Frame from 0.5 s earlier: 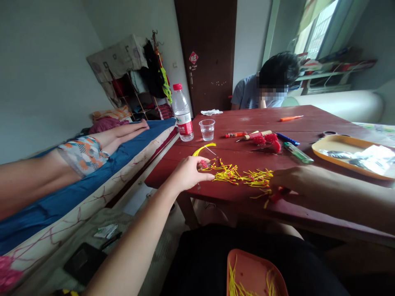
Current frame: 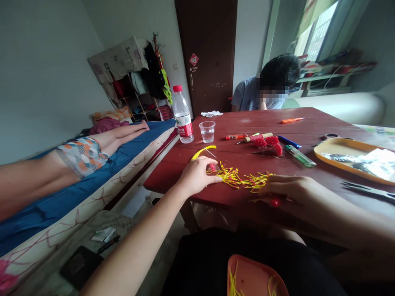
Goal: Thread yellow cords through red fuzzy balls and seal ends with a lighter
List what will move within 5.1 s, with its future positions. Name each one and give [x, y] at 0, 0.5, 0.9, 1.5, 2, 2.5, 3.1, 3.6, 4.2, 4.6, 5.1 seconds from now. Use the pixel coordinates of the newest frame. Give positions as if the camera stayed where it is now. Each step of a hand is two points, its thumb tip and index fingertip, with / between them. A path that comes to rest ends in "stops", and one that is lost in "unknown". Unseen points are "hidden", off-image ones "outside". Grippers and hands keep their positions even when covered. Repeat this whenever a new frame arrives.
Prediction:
red fuzzy-topped threading tool: [212, 168] [222, 161] [226, 176] [234, 170] [216, 173] [226, 290] outside outside outside outside outside
red lighter: hidden [259, 171] [274, 173] outside outside [281, 286] outside outside outside outside outside
pile of knotted yellow cords: [243, 178] [241, 168] [250, 167] stops
left hand: [223, 180]/[219, 165] [231, 168]/[228, 165] [235, 189]/[231, 182] [242, 180]/[236, 176] [237, 185]/[239, 185] outside/[246, 295] outside outside outside outside outside

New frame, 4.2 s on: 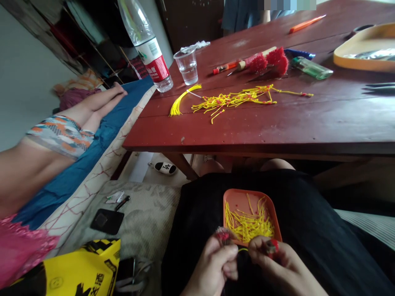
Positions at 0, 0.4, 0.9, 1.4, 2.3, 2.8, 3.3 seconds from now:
red fuzzy-topped threading tool: [222, 236] [223, 239] [221, 240] [217, 243] [218, 245] [221, 250] [224, 266]
red lighter: [272, 247] [271, 250] [274, 267] [265, 282] [258, 276] [258, 281] [258, 282]
short yellow cord: [243, 250] [242, 249] [243, 248] [237, 250] [235, 246] stops
left hand: [238, 244]/[235, 241] [233, 238]/[228, 248] [232, 242]/[233, 246] [224, 246]/[220, 240] [226, 242]/[226, 257] [232, 247]/[230, 257] [233, 251]/[233, 250]
right hand: [250, 248]/[257, 262] [251, 248]/[258, 263] [254, 258]/[258, 273] [253, 264]/[254, 274] [249, 263]/[247, 267] [252, 265]/[249, 271] [249, 263]/[247, 269]

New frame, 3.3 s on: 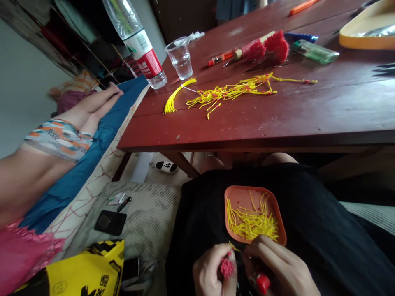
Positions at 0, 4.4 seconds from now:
red fuzzy-topped threading tool: [226, 267] [240, 265]
short yellow cord: [235, 248] [263, 277]
left hand: [235, 251]/[236, 250] [253, 268]/[249, 277]

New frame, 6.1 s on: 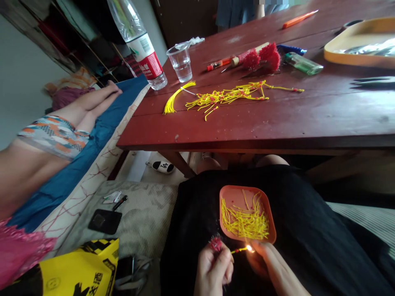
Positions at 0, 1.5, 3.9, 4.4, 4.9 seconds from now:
red fuzzy-topped threading tool: [216, 244] [216, 242] [225, 198] [219, 176] [227, 82]
red lighter: [254, 253] [251, 250] hidden [274, 199] [290, 207]
short yellow cord: [239, 250] [237, 248] [244, 200] [237, 171] hidden
left hand: [228, 245]/[229, 262] [227, 244]/[229, 258] [242, 199]/[237, 213] [241, 171]/[236, 186] [238, 105]/[234, 96]

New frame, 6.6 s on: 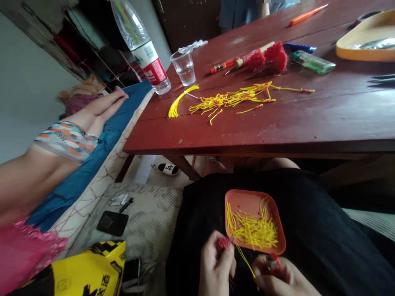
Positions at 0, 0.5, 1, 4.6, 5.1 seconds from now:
red fuzzy-topped threading tool: [223, 243] [228, 247] [231, 260] [224, 256] [220, 250]
red lighter: hidden hidden [271, 254] [291, 280] [291, 268]
short yellow cord: [246, 261] [247, 259] [249, 261] hidden [259, 268]
left hand: [231, 239]/[229, 254] [233, 244]/[232, 256] [236, 251]/[240, 257] [249, 266]/[247, 279] [245, 256]/[240, 269]

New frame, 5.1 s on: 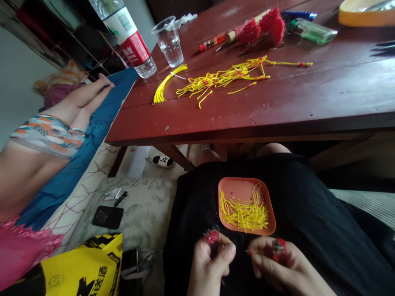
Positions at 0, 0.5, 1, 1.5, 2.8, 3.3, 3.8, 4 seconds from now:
red fuzzy-topped threading tool: [212, 238] [224, 241] [218, 242] [213, 233] [226, 248] [226, 248] [231, 254] [227, 251]
red lighter: [279, 249] [274, 245] [273, 243] [273, 241] hidden [282, 272] [273, 270] [279, 260]
short yellow cord: [249, 252] [250, 248] [250, 248] [251, 244] [253, 259] [250, 254] [248, 252] hidden
left hand: [236, 243]/[231, 254] [251, 265]/[242, 249] [239, 240]/[241, 253] [229, 231]/[233, 242] [250, 258]/[249, 262] [248, 257]/[248, 255] [247, 257]/[249, 258] [244, 254]/[245, 256]
right hand: [250, 253]/[251, 262] [250, 250]/[261, 274] [252, 251]/[252, 259] [253, 246]/[248, 250] unknown

